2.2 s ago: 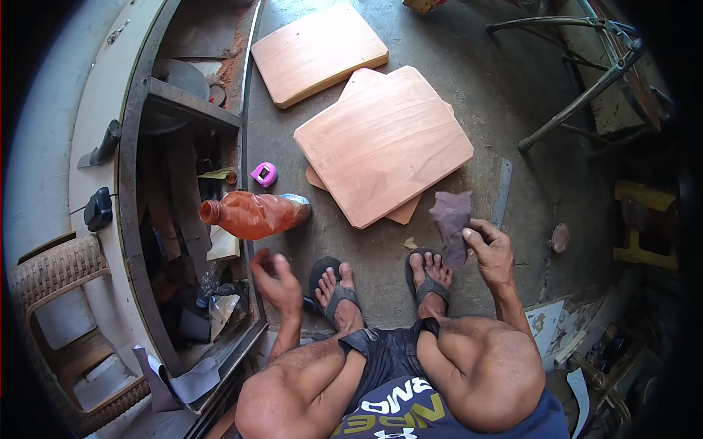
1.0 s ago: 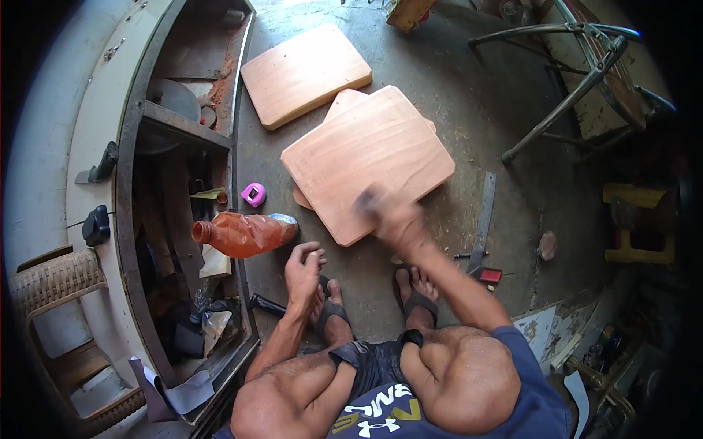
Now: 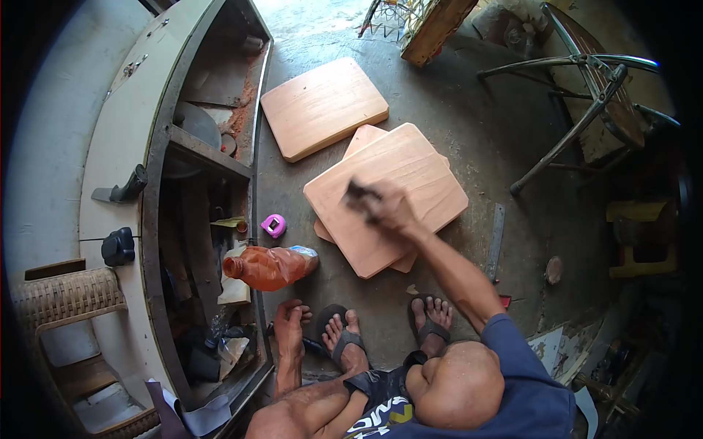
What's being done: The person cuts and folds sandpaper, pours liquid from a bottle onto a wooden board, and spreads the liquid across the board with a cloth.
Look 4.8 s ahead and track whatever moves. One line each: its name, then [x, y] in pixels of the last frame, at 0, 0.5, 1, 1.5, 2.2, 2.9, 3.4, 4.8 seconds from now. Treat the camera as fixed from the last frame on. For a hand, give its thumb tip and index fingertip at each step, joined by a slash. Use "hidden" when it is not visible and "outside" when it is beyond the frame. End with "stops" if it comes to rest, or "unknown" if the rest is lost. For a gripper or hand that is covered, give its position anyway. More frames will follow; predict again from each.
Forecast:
dark folded sandpaper-like cloth: [358, 195] [423, 127] [445, 111] [448, 196] [409, 238] [393, 268] [386, 267] [425, 246]
left hand: [296, 309]/[296, 302] [317, 305]/[321, 302] [320, 296]/[324, 292] [333, 261]/[344, 259] [349, 282]/[339, 264] [388, 275]/[383, 263] [387, 277]/[385, 260] [402, 325]/[394, 314]
right hand: [367, 196]/[361, 188] [419, 123]/[425, 128] [435, 116]/[439, 123] [448, 204]/[450, 199] [411, 245]/[417, 238] [395, 276]/[391, 260] [394, 269]/[393, 264] [439, 225]/[431, 221]

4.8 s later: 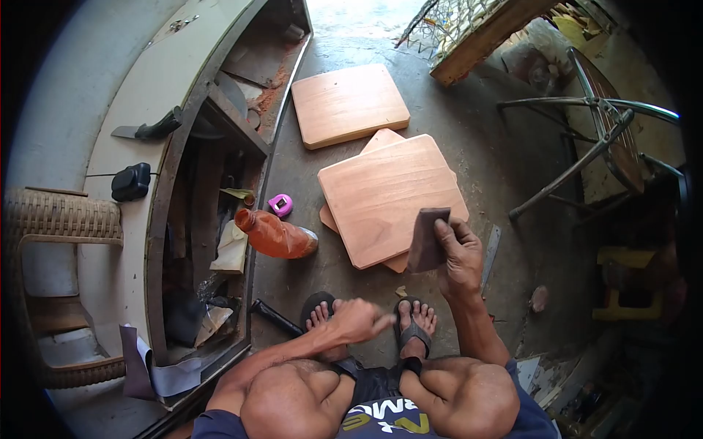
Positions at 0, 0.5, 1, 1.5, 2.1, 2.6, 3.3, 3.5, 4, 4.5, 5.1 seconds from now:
dark folded sandpaper-like cloth: [427, 238] [383, 239] [389, 246] [384, 259] [380, 252] [431, 236] [442, 237] [430, 232] [426, 226] [420, 224] [411, 221]
plastic bottle of orange liquid: [276, 236] [276, 236] [276, 236] [276, 236] [276, 236] [276, 236] [331, 234] [344, 242] [347, 247] [338, 243] [335, 244]
left hand: [389, 319]/[382, 309] [382, 242]/[389, 233] [388, 255]/[393, 245] [376, 258]/[385, 240] [387, 259]/[374, 243] [311, 270]/[278, 263] [335, 253]/[329, 199] [342, 263]/[352, 211] [351, 267]/[367, 217] [353, 264]/[370, 212] [347, 267]/[359, 216]
right hand: [444, 221]/[436, 217] [395, 252]/[397, 229] [399, 250]/[398, 235] [406, 264]/[398, 255] [394, 243]/[388, 232] [431, 238]/[427, 226] [444, 239]/[442, 232] [435, 235]/[436, 224] [431, 236]/[428, 224] [427, 233]/[420, 226] [417, 230]/[413, 223]

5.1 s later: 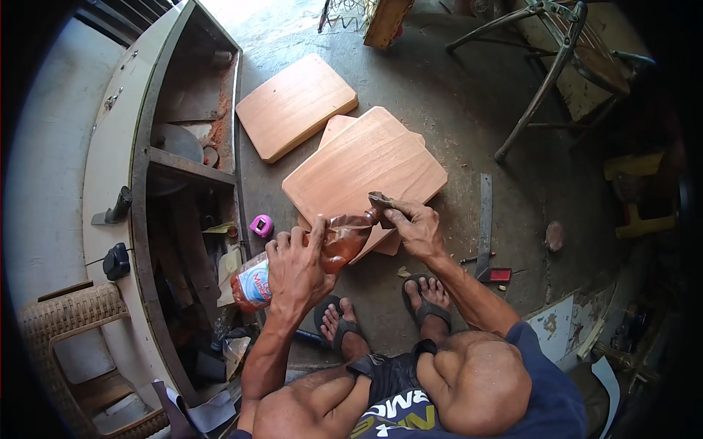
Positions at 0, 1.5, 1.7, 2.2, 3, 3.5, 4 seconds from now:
dark folded sandpaper-like cloth: [380, 204] [392, 219] [436, 167] [382, 220] [437, 153] [417, 140] [394, 130]
plastic bottle of orange liquid: [305, 255] [304, 246] [316, 247] [281, 243] [281, 241] [278, 237] [277, 234]
left hand: [327, 271]/[319, 220] [332, 264]/[294, 229] [340, 265]/[305, 231] [312, 248]/[299, 237] [311, 250]/[285, 229] [310, 245]/[289, 230] [308, 244]/[287, 219]
right hand: [388, 211]/[383, 205] [406, 229]/[400, 218] [445, 175]/[442, 165] [397, 225]/[388, 217] [439, 165]/[434, 157] [426, 142]/[420, 137] [406, 132]/[399, 127]

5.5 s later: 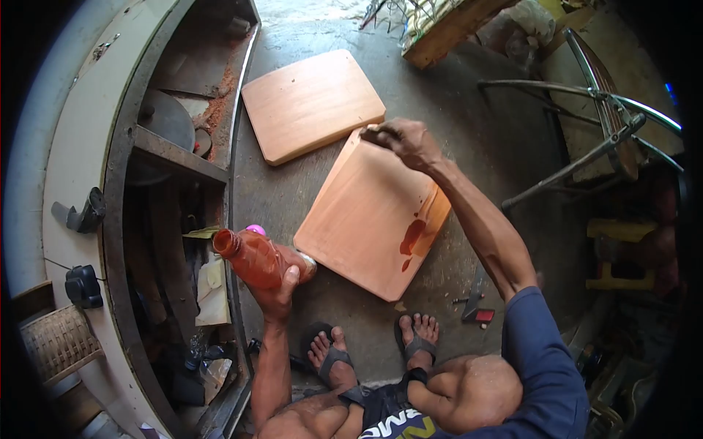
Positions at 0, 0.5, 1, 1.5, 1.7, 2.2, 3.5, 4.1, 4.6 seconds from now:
dark folded sandpaper-like cloth: [373, 135] [394, 246] [391, 268] [377, 307] [398, 279] [385, 301] [356, 268] [339, 270] [390, 197]
plastic bottle of orange liquid: [261, 260] [278, 264] [283, 269] [287, 271] [289, 273] [291, 272] [261, 269] [266, 281] [288, 287]
left hand: [295, 273]/[261, 239] [314, 274]/[290, 250] [319, 279]/[270, 248] [323, 281]/[281, 254] [324, 282]/[287, 255] [324, 280]/[278, 254] [292, 279]/[254, 249] [301, 289]/[276, 267] [314, 295]/[299, 276]
right hand: [382, 133]/[380, 127] [411, 259]/[401, 243] [413, 273]/[399, 263] [397, 316]/[387, 302] [413, 296]/[408, 278] [401, 308]/[396, 298] [368, 280]/[364, 269] [352, 281]/[349, 271] [406, 203]/[400, 192]

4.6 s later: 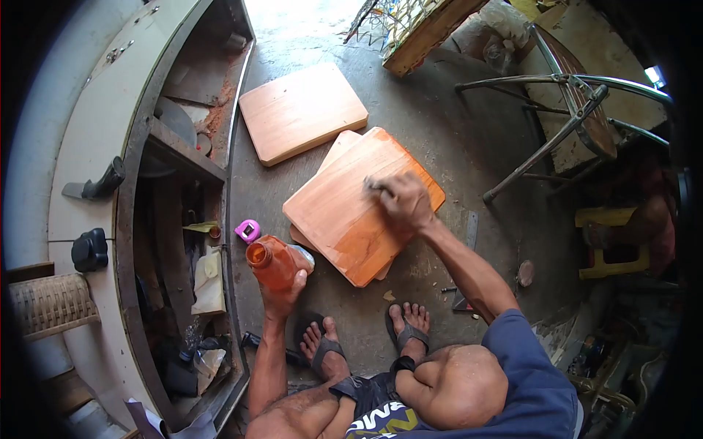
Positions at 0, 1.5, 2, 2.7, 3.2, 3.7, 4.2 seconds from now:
dark folded sandpaper-like cloth: [371, 185] [368, 131] [341, 128] [348, 123] [357, 148] [343, 197] [354, 212]
plastic bottle of orange liquid: [279, 263] [277, 264] [277, 261] [278, 261] [288, 240] [281, 257] [273, 271]
left hand: [303, 271]/[289, 253] [302, 269]/[268, 239] [304, 271]/[271, 237] [307, 272]/[276, 240] [302, 260]/[266, 222] [304, 267]/[279, 226] [304, 272]/[286, 232]
right hand: [386, 190]/[380, 181] [374, 139]/[370, 135] [353, 115]/[344, 115] [356, 117]/[352, 120] [365, 152]/[358, 141] [360, 207]/[353, 193] [361, 219]/[351, 205]

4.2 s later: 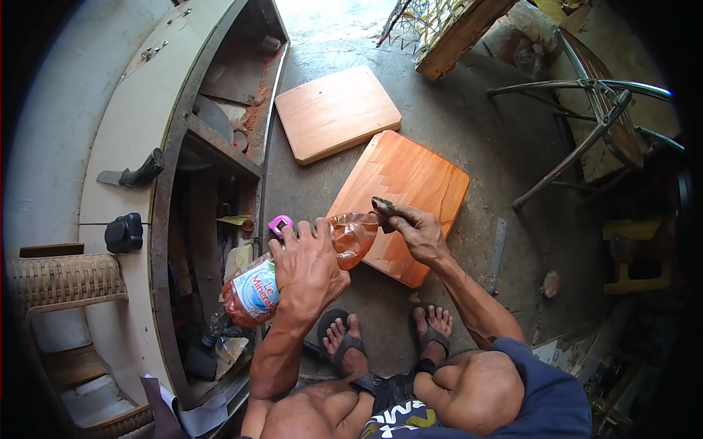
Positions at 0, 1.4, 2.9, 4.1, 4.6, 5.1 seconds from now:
dark folded sandpaper-like cloth: [384, 212] [381, 129] [439, 285] [377, 272] [409, 207] [433, 185]
plastic bottle of orange liquid: [302, 263] [284, 252] [275, 276] [287, 274] [293, 272] [298, 270]
left hand: [333, 267]/[318, 227] [314, 257]/[290, 239] [306, 276]/[266, 259] [314, 275]/[279, 256] [320, 278]/[286, 255] [326, 275]/[292, 251]
right hand: [391, 219]/[382, 205] [385, 125]/[384, 126] [455, 293]/[441, 287] [399, 265]/[385, 264] [423, 216]/[418, 211] [436, 201]/[435, 194]

